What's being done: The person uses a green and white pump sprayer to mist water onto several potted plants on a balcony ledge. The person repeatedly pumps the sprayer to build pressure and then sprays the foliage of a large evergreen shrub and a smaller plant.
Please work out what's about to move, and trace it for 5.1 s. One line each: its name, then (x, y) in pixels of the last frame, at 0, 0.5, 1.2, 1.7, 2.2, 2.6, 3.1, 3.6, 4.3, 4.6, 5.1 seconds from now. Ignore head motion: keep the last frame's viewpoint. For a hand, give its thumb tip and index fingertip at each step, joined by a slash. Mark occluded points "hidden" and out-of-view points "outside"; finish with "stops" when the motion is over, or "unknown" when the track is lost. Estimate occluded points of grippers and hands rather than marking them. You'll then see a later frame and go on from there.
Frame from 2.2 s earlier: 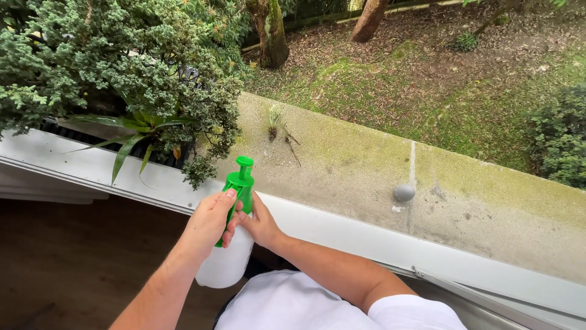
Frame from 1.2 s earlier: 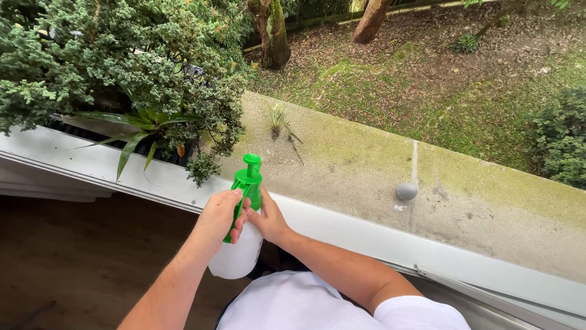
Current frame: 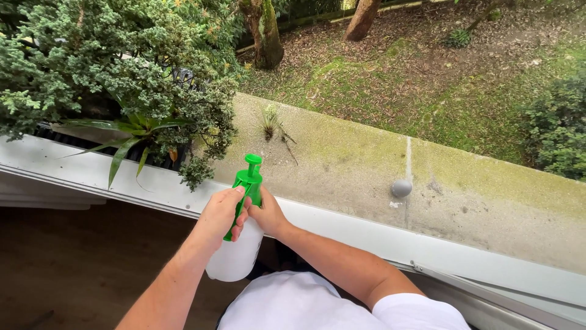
green and white pump sprayer: (242, 220) (246, 219) (244, 218) (247, 217) (235, 217) (174, 232) (36, 253) outside outside outside outside
left hand: (243, 187)/(248, 206) (249, 185)/(254, 205) (243, 186)/(251, 205) (246, 188)/(253, 205) (226, 193)/(238, 212) (154, 233)/(180, 248) (20, 274)/(47, 280) outside outside outside outside
right hand: (243, 203)/(245, 196) (250, 205)/(250, 196) (245, 205)/(245, 193) (248, 206)/(247, 193) (230, 207)/(234, 192) (170, 237)/(174, 207) (31, 267)/(49, 232) outside outside outside outside

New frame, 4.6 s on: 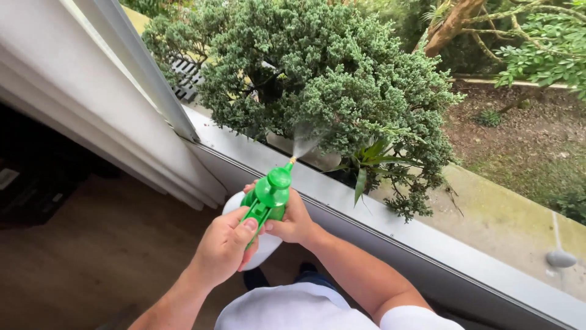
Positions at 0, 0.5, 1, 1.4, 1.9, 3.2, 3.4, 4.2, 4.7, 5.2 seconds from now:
green and white pump sprayer: (264, 210) (254, 200) (256, 204) (282, 215) (299, 213) (323, 217) (330, 216) (400, 226) (458, 238) (460, 219)
left hand: (254, 221)/(255, 240) (240, 205)/(251, 225) (243, 208)/(256, 228) (271, 211)/(278, 235) (298, 211)/(304, 230) (322, 223)/(327, 235) (327, 241)/(336, 242) (416, 266)/(418, 233) (409, 243)/(387, 190) (439, 260)/(433, 188)
right hand: (265, 226)/(252, 191) (256, 215)/(244, 179) (261, 217)/(243, 185) (286, 221)/(269, 191) (312, 217)/(284, 188) (334, 224)/(304, 195) (345, 225)/(336, 177) (400, 258)/(427, 231) (465, 244)/(487, 219) (503, 222)/(521, 209)

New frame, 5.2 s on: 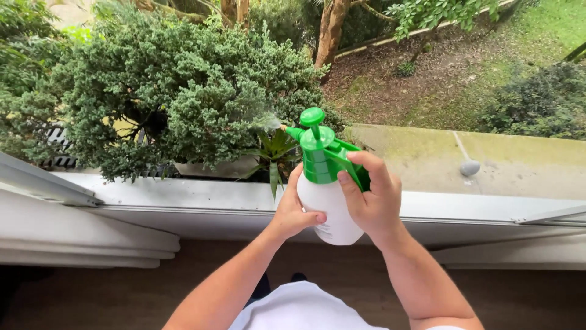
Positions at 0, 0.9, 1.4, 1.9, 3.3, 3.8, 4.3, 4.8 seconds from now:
green and white pump sprayer: (326, 180) (342, 175) (347, 164) (335, 178) (189, 180) (198, 185) (208, 191) (179, 199)
left hand: (330, 221)/(312, 159) (343, 211)/(329, 157) (349, 199)/(333, 145) (340, 211)/(319, 161) (186, 207)/(209, 158) (182, 196)/(215, 165) (194, 196)/(221, 169) (181, 203)/(198, 172)
right hand: (343, 170)/(349, 153) (361, 166)/(370, 155) (370, 158)/(381, 147) (355, 172)/(365, 161) (179, 184)/(190, 174) (195, 197)/(210, 185) (207, 203)/(223, 191) (173, 206)/(183, 194)

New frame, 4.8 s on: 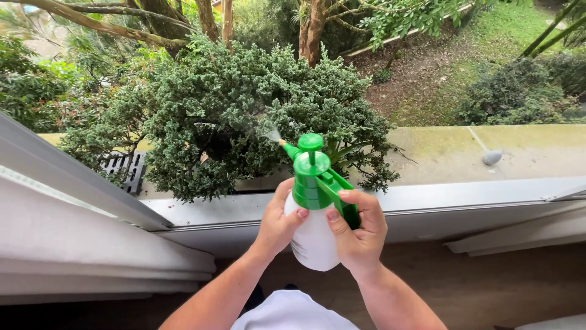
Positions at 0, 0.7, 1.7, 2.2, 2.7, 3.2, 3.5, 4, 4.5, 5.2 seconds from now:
green and white pump sprayer: (315, 203) (305, 200) (307, 205) (280, 192) (282, 195) (280, 207) (262, 193) (267, 208) (255, 211) (251, 216)
left hand: (311, 207)/(305, 180) (321, 207)/(311, 171) (319, 206)/(312, 176) (294, 199)/(286, 165) (295, 201)/(288, 171) (300, 208)/(287, 183) (283, 200)/(264, 170) (289, 210)/(273, 185) (276, 214)/(260, 191) (266, 215)/(253, 188)
right hand: (330, 207)/(341, 195) (322, 209)/(334, 196) (316, 207)/(325, 197) (289, 203)/(300, 192) (292, 204)/(301, 195) (285, 199)/(287, 193) (269, 196)/(273, 190) (271, 205)/(273, 198) (258, 210)/(260, 204) (259, 217)/(261, 206)

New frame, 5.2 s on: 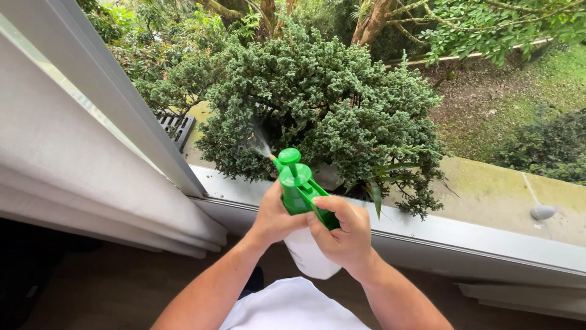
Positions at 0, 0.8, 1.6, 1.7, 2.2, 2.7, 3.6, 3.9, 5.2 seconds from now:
green and white pump sprayer: (302, 211) (289, 225) (306, 265) (308, 268) (295, 262) (303, 265) (278, 258) (289, 256) (296, 234)
left hand: (317, 214)/(307, 183) (306, 233)/(297, 206) (318, 269)/(308, 244) (318, 270)/(310, 246) (304, 269)/(299, 237) (314, 274)/(310, 240) (297, 267)/(285, 234) (303, 265)/(295, 231) (306, 247)/(305, 214)
right hand: (312, 215)/(318, 205) (300, 232)/(299, 220) (318, 275)/(314, 262) (318, 275)/(315, 264) (300, 273)/(302, 264) (307, 277)/(311, 270) (284, 267)/(284, 260) (292, 264)/(295, 257) (299, 248)/(303, 243)

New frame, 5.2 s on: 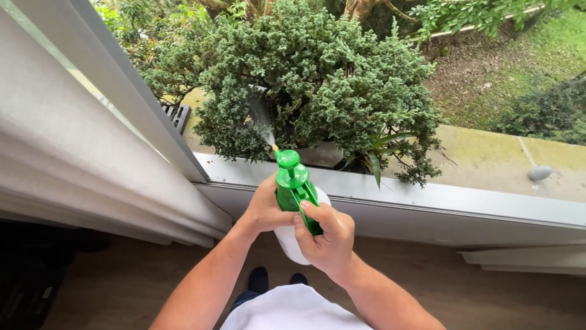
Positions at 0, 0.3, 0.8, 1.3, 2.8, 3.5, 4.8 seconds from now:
green and white pump sprayer: (297, 204) (321, 203) (346, 224) (344, 236) (312, 193) (268, 127) (269, 122)
left hand: (307, 216)/(304, 185) (330, 214)/(326, 182) (352, 235)/(354, 205) (350, 243)/(349, 219) (331, 201)/(314, 173) (281, 132)/(277, 106) (283, 123)/(264, 110)
right hand: (301, 217)/(304, 210) (324, 218)/(329, 213) (346, 238)/(353, 232) (348, 244)/(355, 238) (325, 197)/(325, 189) (272, 127)/(276, 114) (279, 118)/(276, 105)

